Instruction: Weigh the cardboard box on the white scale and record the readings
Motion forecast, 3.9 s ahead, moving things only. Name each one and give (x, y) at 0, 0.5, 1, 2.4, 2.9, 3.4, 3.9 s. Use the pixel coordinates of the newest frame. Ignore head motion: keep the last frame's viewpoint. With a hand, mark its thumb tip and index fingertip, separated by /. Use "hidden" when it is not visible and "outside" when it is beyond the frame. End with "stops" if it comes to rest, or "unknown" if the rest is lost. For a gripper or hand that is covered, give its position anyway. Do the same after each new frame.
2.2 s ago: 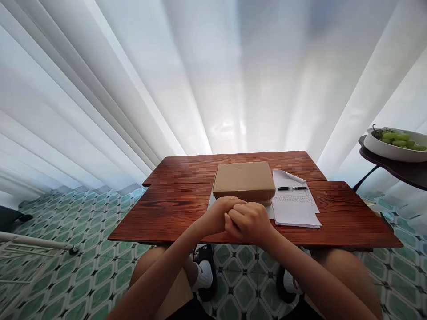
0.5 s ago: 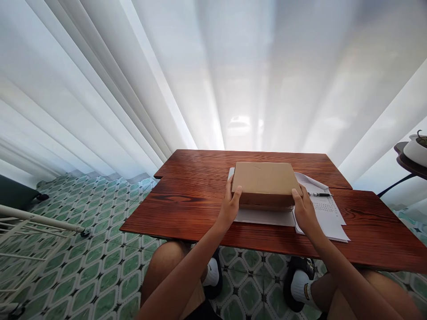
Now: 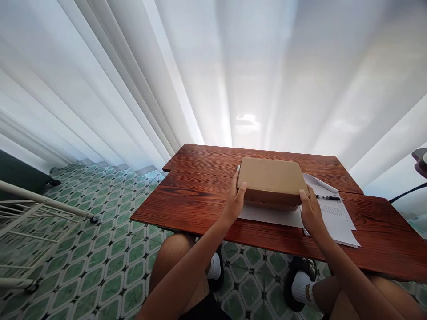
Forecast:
brown cardboard box: (271, 181) (259, 178) (234, 173) (201, 175) (200, 177) stops
left hand: (244, 182)/(239, 170) (229, 179)/(229, 166) (203, 171)/(205, 162) (175, 168)/(178, 163) (175, 173)/(178, 166) (175, 177)/(177, 170) (174, 179)/(174, 171)
right hand: (302, 190)/(299, 181) (288, 185)/(287, 175) (262, 176)/(263, 168) (224, 177)/(224, 175) (222, 179)/(225, 172) (220, 181)/(224, 173) (219, 182)/(223, 174)

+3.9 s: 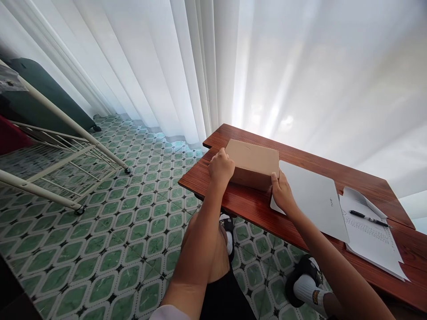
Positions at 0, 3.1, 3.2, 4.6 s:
left hand: (225, 157)/(224, 148) (340, 260)/(364, 280) (371, 297)/(379, 302) (372, 274)/(381, 270)

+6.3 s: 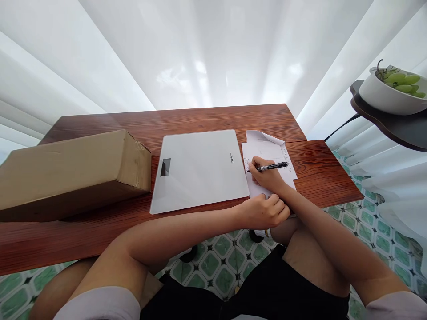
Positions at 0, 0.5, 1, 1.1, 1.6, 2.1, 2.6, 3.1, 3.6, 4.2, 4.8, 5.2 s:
black pen: (269, 167) (268, 167) (268, 167) (269, 167) (268, 166) (269, 165) (276, 169) (269, 152) (263, 149) (272, 150) stops
left hand: (281, 210)/(277, 210) (281, 209)/(276, 212) (281, 210)/(276, 211) (281, 209)/(276, 212) (280, 209)/(276, 212) (280, 209)/(275, 212) (280, 209)/(275, 212) (279, 208)/(275, 210) (278, 209)/(275, 209) (275, 217)/(277, 214) (199, 205)/(210, 201) (120, 205)/(138, 193)
right hand: (250, 165)/(255, 171) (249, 165)/(256, 172) (250, 164)/(256, 171) (250, 164)/(256, 171) (251, 165)/(257, 172) (251, 165)/(257, 172) (255, 156)/(257, 161) (280, 153)/(278, 148) (275, 148)/(276, 148) (252, 152)/(254, 159) (247, 156)/(249, 162) (254, 150)/(257, 157)

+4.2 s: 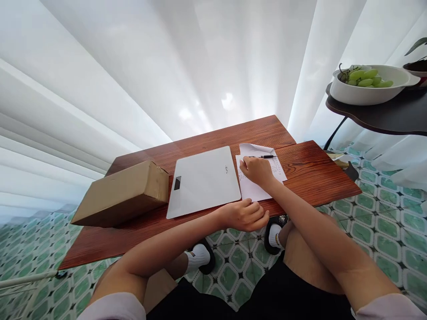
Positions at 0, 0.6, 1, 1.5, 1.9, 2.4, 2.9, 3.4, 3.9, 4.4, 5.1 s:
brown cardboard box: (123, 195) (123, 195) (123, 195) (123, 195) (123, 195) (122, 197) (125, 197) (114, 197) (105, 188) (157, 169) (194, 167)
left hand: (264, 216)/(266, 213) (196, 207)/(203, 203) (144, 209)/(154, 199) (89, 221)/(92, 207) (85, 213)/(77, 198) (79, 214)/(72, 206) (90, 211)/(89, 204) (76, 214)/(73, 207) (54, 217)/(61, 204) (133, 198)/(110, 182) (178, 192)/(156, 173)
right hand: (242, 162)/(247, 167) (238, 166)/(242, 170) (244, 159)/(249, 165) (243, 163)/(249, 167) (203, 165)/(208, 167) (143, 187)/(155, 175) (141, 189)/(150, 180) (132, 212)/(145, 187) (141, 201)/(146, 173) (185, 182)/(194, 164) (215, 186)/(224, 156)

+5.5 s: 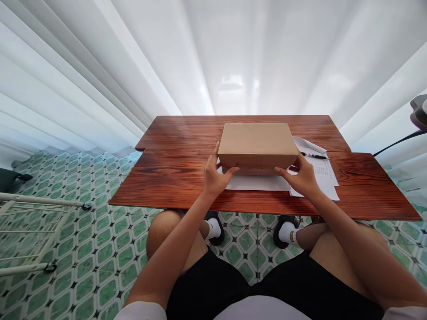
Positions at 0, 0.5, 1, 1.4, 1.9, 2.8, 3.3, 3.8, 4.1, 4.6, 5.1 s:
left hand: (237, 166)/(220, 143) (237, 167)/(223, 147) (239, 170)/(219, 146) (222, 165)/(208, 144) (199, 175)/(196, 163) (229, 190)/(218, 157) (221, 194)/(229, 184) (271, 238)/(262, 242) (272, 237)/(267, 241) (275, 233)/(269, 236) (279, 234)/(269, 236)
right hand: (275, 168)/(286, 144) (275, 169)/(282, 153) (275, 172)/(288, 146) (300, 162)/(304, 145) (265, 202)/(262, 208) (255, 207)/(254, 212) unknown

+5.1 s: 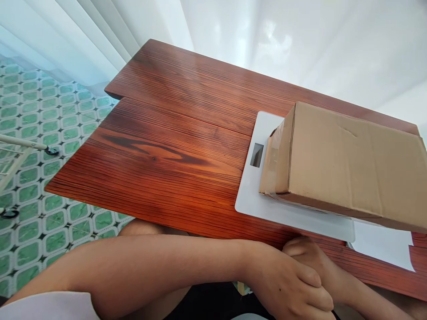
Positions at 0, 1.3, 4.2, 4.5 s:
left hand: (305, 281)/(291, 280) (317, 309)/(301, 302) (302, 274)/(292, 276) (307, 290)/(297, 287)

